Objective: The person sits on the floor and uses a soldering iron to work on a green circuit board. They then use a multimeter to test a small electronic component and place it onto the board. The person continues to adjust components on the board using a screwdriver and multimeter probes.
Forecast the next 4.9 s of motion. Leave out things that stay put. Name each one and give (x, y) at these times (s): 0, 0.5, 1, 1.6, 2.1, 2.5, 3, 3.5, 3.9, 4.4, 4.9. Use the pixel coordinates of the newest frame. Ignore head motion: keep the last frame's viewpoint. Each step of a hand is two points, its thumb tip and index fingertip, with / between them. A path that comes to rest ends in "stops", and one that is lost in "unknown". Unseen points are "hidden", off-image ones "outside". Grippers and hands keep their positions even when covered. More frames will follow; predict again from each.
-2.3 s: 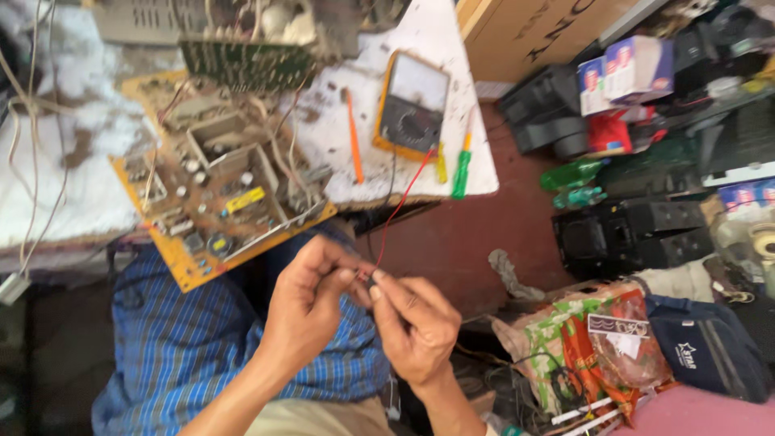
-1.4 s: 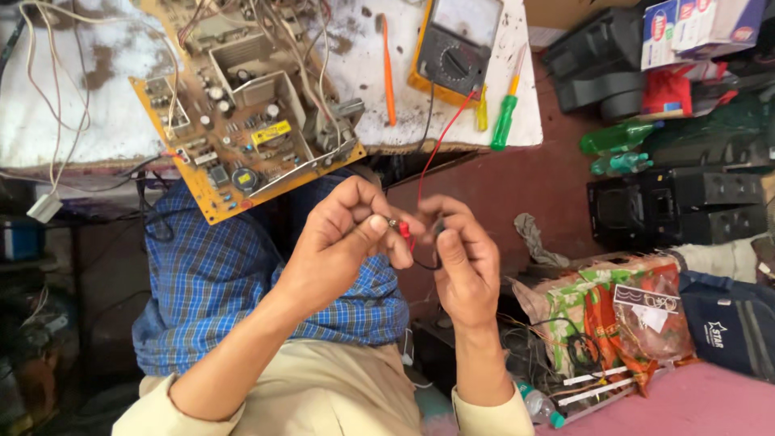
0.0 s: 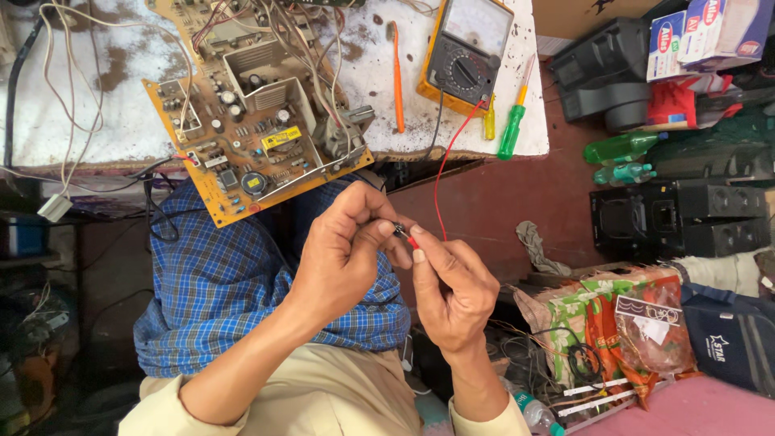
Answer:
small black electronic component: (397, 229) (394, 227) (396, 230) (393, 227) (390, 225) (333, 234) (281, 235) (241, 213) (252, 221) (255, 217) (240, 231)
red and black multimeter probes: (412, 241) (408, 239) (408, 242) (407, 238) (433, 235) (407, 246) hidden hidden hidden hidden hidden
left hand: (384, 220)/(390, 223) (385, 220)/(389, 221) (382, 223)/(389, 225) (381, 222)/(385, 219) (379, 222)/(382, 218) (329, 240)/(326, 240) (268, 235)/(259, 232) (238, 220)/(230, 217) (241, 230)/(236, 223) (236, 239)/(229, 212) (212, 254)/(190, 226)
right hand: (421, 248)/(420, 226) (419, 247)/(415, 223) (416, 251)/(415, 229) (415, 248)/(413, 223) (426, 249)/(434, 214) (401, 251)/(403, 241) (298, 239)/(296, 227) (253, 213)/(243, 200) (262, 222)/(257, 211) (277, 229)/(274, 215) (271, 248)/(266, 239)

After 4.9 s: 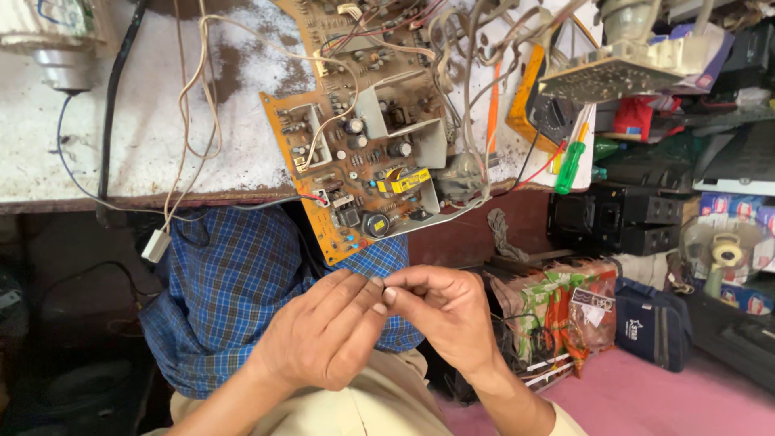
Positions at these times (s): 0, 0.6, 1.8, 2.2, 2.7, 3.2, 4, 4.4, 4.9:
small black electronic component: (385, 287) (378, 304) hidden hidden hidden hidden hidden hidden hidden
large yellow-brown circuit board: (367, 133) (367, 133) (360, 150) (366, 155) stops
left hand: (378, 320)/(375, 301) (363, 336)/(357, 323) (365, 291)/(360, 298) (365, 292)/(361, 303) (359, 290)/(358, 300) (358, 290)/(358, 301) (363, 294)/(363, 304) stops
right hand: (396, 295)/(388, 285) (393, 300)/(383, 299) (446, 243)/(457, 233) (421, 231)/(426, 221) (414, 228)/(417, 214) stops

